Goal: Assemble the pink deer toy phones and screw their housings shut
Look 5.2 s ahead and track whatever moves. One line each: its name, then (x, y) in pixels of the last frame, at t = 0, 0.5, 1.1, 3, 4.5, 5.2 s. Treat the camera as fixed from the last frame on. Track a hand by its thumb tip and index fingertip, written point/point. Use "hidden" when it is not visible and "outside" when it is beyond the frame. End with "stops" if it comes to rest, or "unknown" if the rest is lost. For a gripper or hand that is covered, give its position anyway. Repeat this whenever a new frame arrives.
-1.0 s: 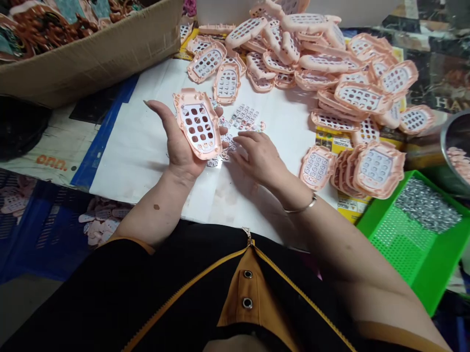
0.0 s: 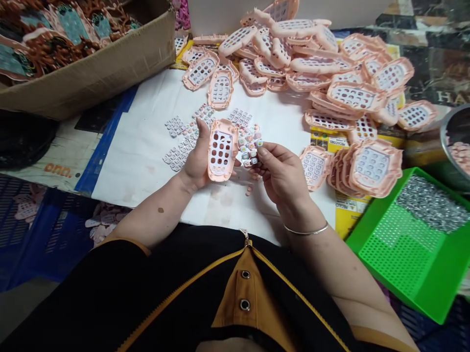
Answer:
pink toy phone housing: (222, 150) (229, 159) (225, 151) (315, 164) stops
white button keypad: (249, 149) (235, 151) (226, 148) (315, 164) stops
bunch of pink phone housings: (345, 100) (345, 100) (345, 100) (342, 91) (274, 103) (260, 129)
bunch of pink phone housings: (295, 44) (295, 44) (295, 44) (295, 44) (295, 44) (280, 33)
left hand: (198, 116)/(234, 135) (223, 134)/(242, 144) (202, 118)/(238, 127) (335, 48)/(351, 65) (254, 107)/(258, 98) (271, 56)/(263, 34)
right hand: (257, 149)/(256, 149) (241, 160)/(237, 154) (228, 180)/(216, 164) (326, 61)/(335, 72) (294, 90)/(313, 98) (287, 45)/(315, 22)

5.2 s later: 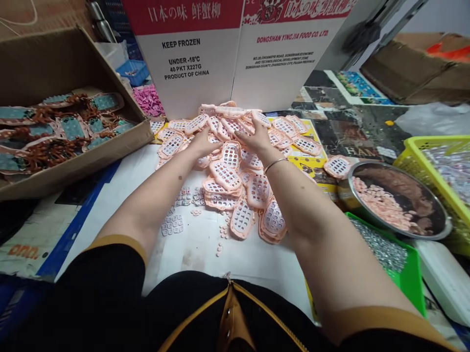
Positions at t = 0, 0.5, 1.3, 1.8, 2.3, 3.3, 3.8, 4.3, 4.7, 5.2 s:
pink toy phone housing: hidden hidden hidden (214, 184) (200, 237) (173, 274) (192, 270) (186, 277) (190, 274) (200, 272)
bunch of pink phone housings: (229, 127) (231, 126) (192, 155) (198, 165) stops
left hand: (224, 144)/(216, 131) (229, 123)/(216, 116) (181, 155)/(182, 153) (158, 167)/(148, 161) (173, 254)/(182, 226) (160, 274)/(182, 247) (185, 272)/(199, 244) (176, 276)/(195, 248) (183, 280)/(198, 246) (189, 278)/(206, 242)

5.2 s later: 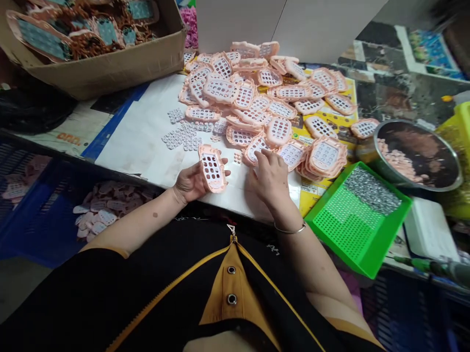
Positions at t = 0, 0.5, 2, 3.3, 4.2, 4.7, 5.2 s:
pink toy phone housing: (211, 168) (189, 161) (174, 155) (191, 162) (276, 150) stops
pink toy phone housing: (279, 130) (279, 130) (279, 130) (279, 130) (279, 130) (283, 101) (257, 111)
white button keypad: hidden hidden (212, 143) (192, 162) hidden hidden hidden
left hand: (205, 160)/(220, 152) (187, 157)/(204, 145) (175, 160)/(196, 148) (185, 165)/(203, 155) (260, 149)/(260, 153) (240, 111)/(244, 118) (233, 138)/(235, 106)
right hand: (252, 167)/(251, 154) (251, 152)/(253, 149) (205, 145)/(216, 147) (183, 193)/(182, 166) (273, 147)/(276, 138) (277, 121)/(274, 118) (279, 104)/(270, 92)

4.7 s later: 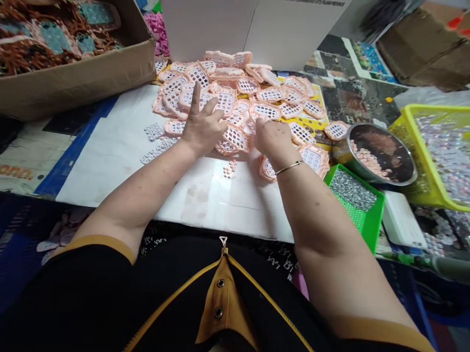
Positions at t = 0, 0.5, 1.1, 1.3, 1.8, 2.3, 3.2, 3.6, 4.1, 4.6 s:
pink toy phone housing: (264, 113) (243, 127) (189, 190) (188, 191) (190, 189) (188, 190) (186, 191) (185, 193) (170, 189) (122, 178)
left hand: (225, 127)/(230, 134) (223, 158)/(220, 123) (174, 190)/(197, 165) (174, 184)/(201, 172) (175, 171)/(201, 172) (170, 173)/(197, 171) (171, 174)/(196, 169) (170, 176)/(197, 172) (151, 173)/(180, 169) (86, 167)/(117, 161)
right hand: (261, 132)/(257, 129) (264, 120)/(254, 108) (232, 175)/(233, 171) (229, 177)/(229, 172) (223, 176)/(223, 175) (225, 177)/(227, 180) (194, 231)/(189, 213) (190, 236)/(189, 213) (189, 234)/(182, 208) (159, 172)/(152, 168)

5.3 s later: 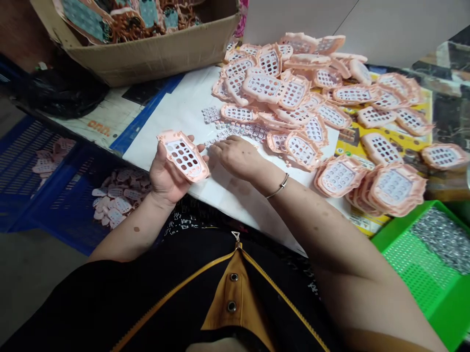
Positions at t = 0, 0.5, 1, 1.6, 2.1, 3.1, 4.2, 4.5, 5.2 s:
pink toy phone housing: (184, 156) (229, 174) (240, 192) (234, 177) (238, 177) (361, 158) (349, 172) stops
pink toy phone housing: (302, 151) (302, 151) (302, 151) (302, 151) (302, 151) (302, 151) (227, 170) stops
white button keypad: (211, 144) (257, 157) (258, 186) (266, 161) (238, 178) (361, 158) (349, 172) stops
left hand: (162, 136)/(185, 136) (217, 157)/(234, 156) (236, 183)/(252, 177) (226, 167)/(240, 160) (236, 176)/(249, 165) (230, 164)/(245, 163) (208, 145)/(243, 155) (213, 149)/(241, 155) (221, 159)/(235, 159)
right hand: (219, 153)/(213, 156) (266, 160)/(262, 151) (255, 169)/(257, 162) (264, 168)/(263, 165) (233, 201)/(232, 177) (341, 172)/(340, 167) (268, 164)/(264, 158) (275, 165)/(275, 162) (240, 188)/(232, 186)

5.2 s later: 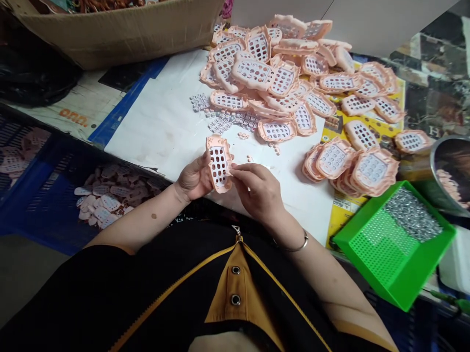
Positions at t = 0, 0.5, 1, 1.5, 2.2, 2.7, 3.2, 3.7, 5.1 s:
pink toy phone housing: (218, 164) (216, 162) (197, 154) (200, 155) (213, 162) (211, 162) (220, 167) (214, 164) (246, 139)
white button keypad: hidden hidden hidden (236, 119) (245, 148) (237, 154) (220, 159) (214, 162) (254, 141)
left hand: (212, 148)/(226, 148) (206, 142)/(222, 146) (183, 136)/(202, 134) (182, 142)/(204, 128) (201, 152)/(225, 144) (201, 147)/(224, 145) (211, 161)/(230, 151) (200, 151)/(228, 152) (212, 154)/(235, 151)
right hand: (232, 177)/(224, 176) (225, 195)/(211, 180) (244, 146)/(240, 139) (237, 123)/(229, 121) (257, 144)/(257, 141) (239, 159)/(241, 158) (228, 174)/(214, 170) (212, 204)/(208, 174) (256, 174)/(248, 153)

